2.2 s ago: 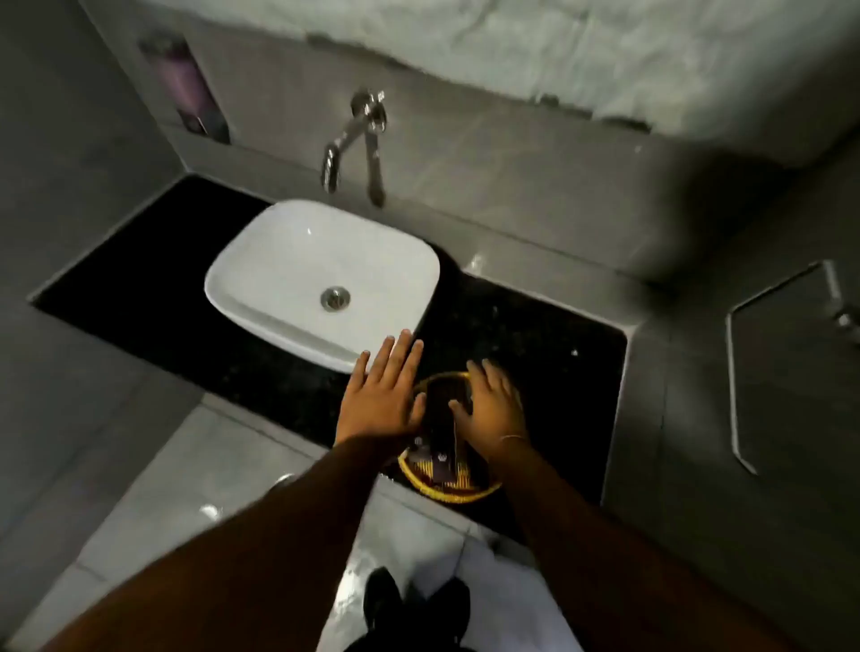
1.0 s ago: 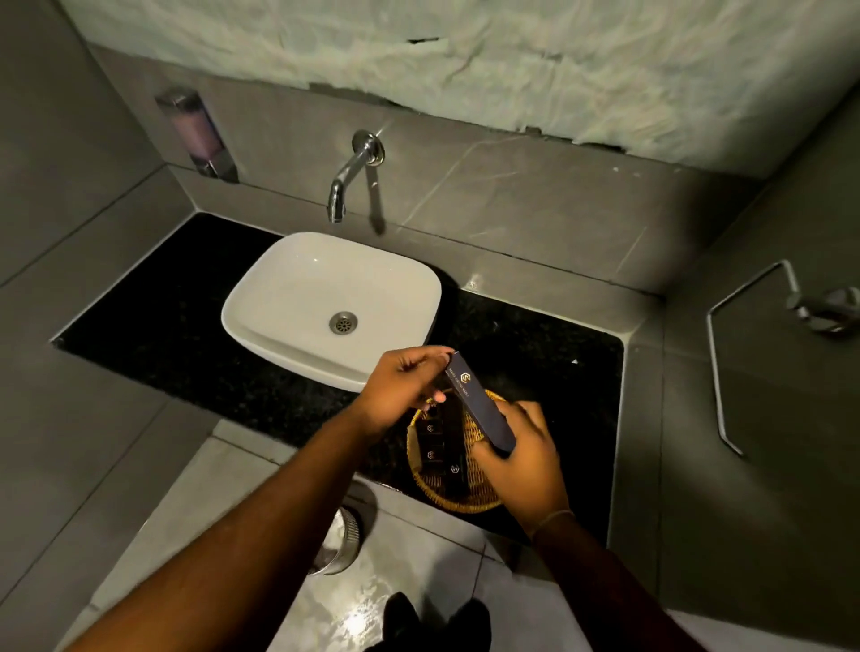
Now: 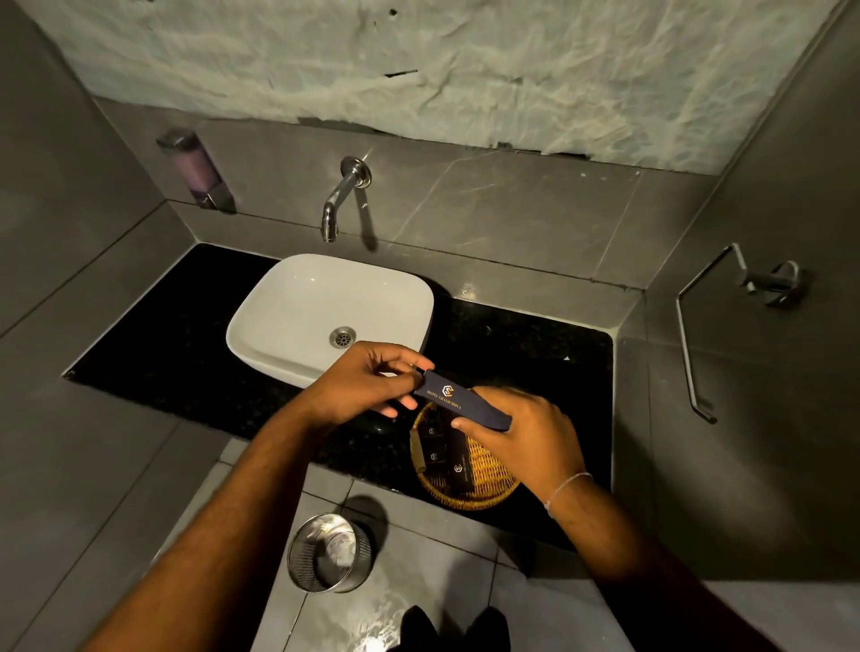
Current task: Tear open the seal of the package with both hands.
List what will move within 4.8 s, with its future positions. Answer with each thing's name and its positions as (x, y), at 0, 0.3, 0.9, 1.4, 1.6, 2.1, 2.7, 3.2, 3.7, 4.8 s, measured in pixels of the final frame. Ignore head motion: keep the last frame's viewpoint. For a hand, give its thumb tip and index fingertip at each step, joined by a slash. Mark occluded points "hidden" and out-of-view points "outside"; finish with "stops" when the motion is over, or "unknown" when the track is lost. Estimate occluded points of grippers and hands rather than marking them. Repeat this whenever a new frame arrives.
long dark blue cardboard package: (466, 402) (459, 416) (462, 405) (462, 400) (452, 437) (480, 383) (473, 431) (495, 438) (496, 446) (494, 453)
left hand: (415, 374)/(431, 365) (408, 396)/(415, 391) (421, 384)/(423, 380) (420, 383)/(421, 371) (433, 366)/(439, 353) (414, 408)/(424, 395) (423, 368)/(435, 363) (446, 376)/(453, 366) (446, 387)/(450, 377) (439, 395)/(434, 394)
right hand: (461, 418)/(471, 394) (456, 429)/(461, 395) (454, 417)/(466, 389) (452, 417)/(466, 398) (440, 405)/(443, 399) (503, 373)/(504, 369) (456, 395)/(439, 425) (470, 374)/(450, 415) (466, 382)/(448, 425) (466, 392)/(450, 435)

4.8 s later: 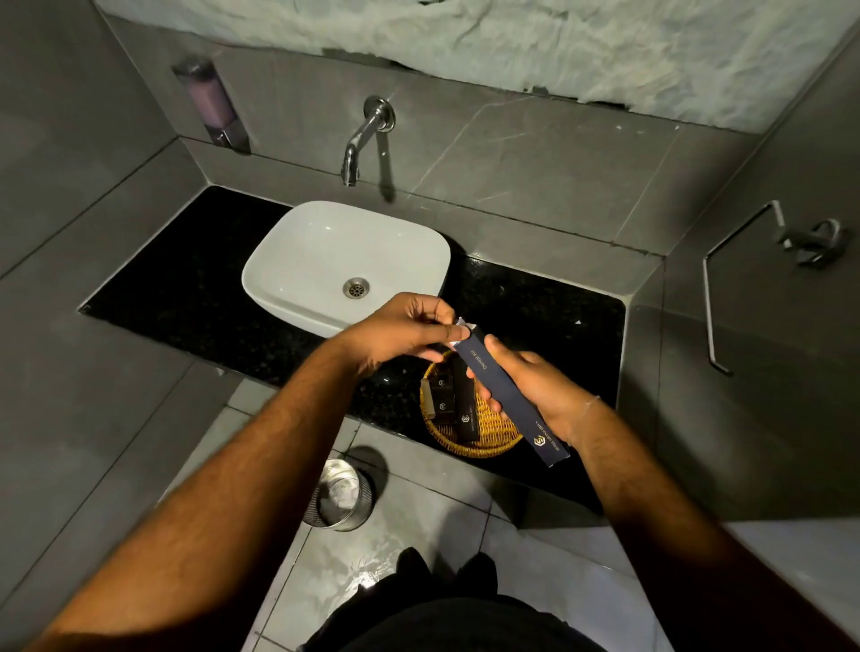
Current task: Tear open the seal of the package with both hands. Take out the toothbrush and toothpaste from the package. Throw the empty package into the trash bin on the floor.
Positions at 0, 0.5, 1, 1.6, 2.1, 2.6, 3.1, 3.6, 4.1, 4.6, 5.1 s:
long dark blue cardboard package: (511, 395) (514, 391) (516, 382) (488, 379) (484, 345) (460, 334) (428, 289) (399, 286) (316, 403) (301, 520) (317, 493)
white toothbrush: hidden hidden hidden hidden hidden hidden (484, 378) (491, 371) (428, 372) (318, 453) (356, 483)
small red and blue toothpaste tube: hidden hidden hidden hidden hidden hidden (497, 400) (510, 396) (449, 393) (337, 455) (375, 487)
left hand: (460, 337)/(455, 336) (464, 340)/(476, 322) (466, 332)/(477, 313) (471, 327)/(472, 289) (460, 375)/(456, 343) (452, 332)/(456, 254) (408, 265)/(391, 229) (366, 301)/(344, 289) (284, 421)/(278, 422) (301, 535)/(297, 547) (323, 486)/(314, 505)
right hand: (487, 336)/(468, 377) (492, 329)/(478, 366) (494, 321)/(476, 356) (478, 329)/(471, 317) (534, 292)/(512, 313) (492, 345)/(479, 353) (480, 358)/(458, 369) (493, 378)/(487, 384) (428, 381)/(423, 391) (331, 463)/(330, 467) (369, 493)/(370, 501)

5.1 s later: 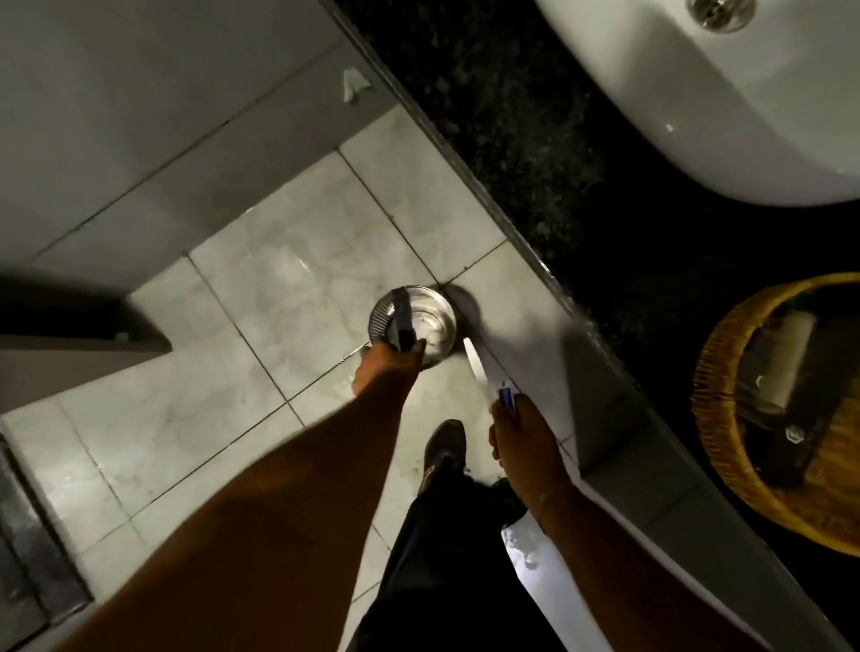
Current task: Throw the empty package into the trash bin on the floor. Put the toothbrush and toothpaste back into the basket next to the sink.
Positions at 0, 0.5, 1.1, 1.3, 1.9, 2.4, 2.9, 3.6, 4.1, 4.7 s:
long dark blue cardboard package: (403, 325) (430, 328) stops
white toothbrush: (481, 376) (579, 329) outside outside outside outside outside outside stops
small red and blue toothpaste tube: (507, 401) (606, 365) outside outside outside outside outside outside outside outside
left hand: (425, 340)/(399, 351) (448, 391)/(428, 382) outside outside outside outside outside outside outside outside
right hand: (493, 401)/(491, 417) (586, 370)/(574, 389) outside outside outside outside outside outside outside outside

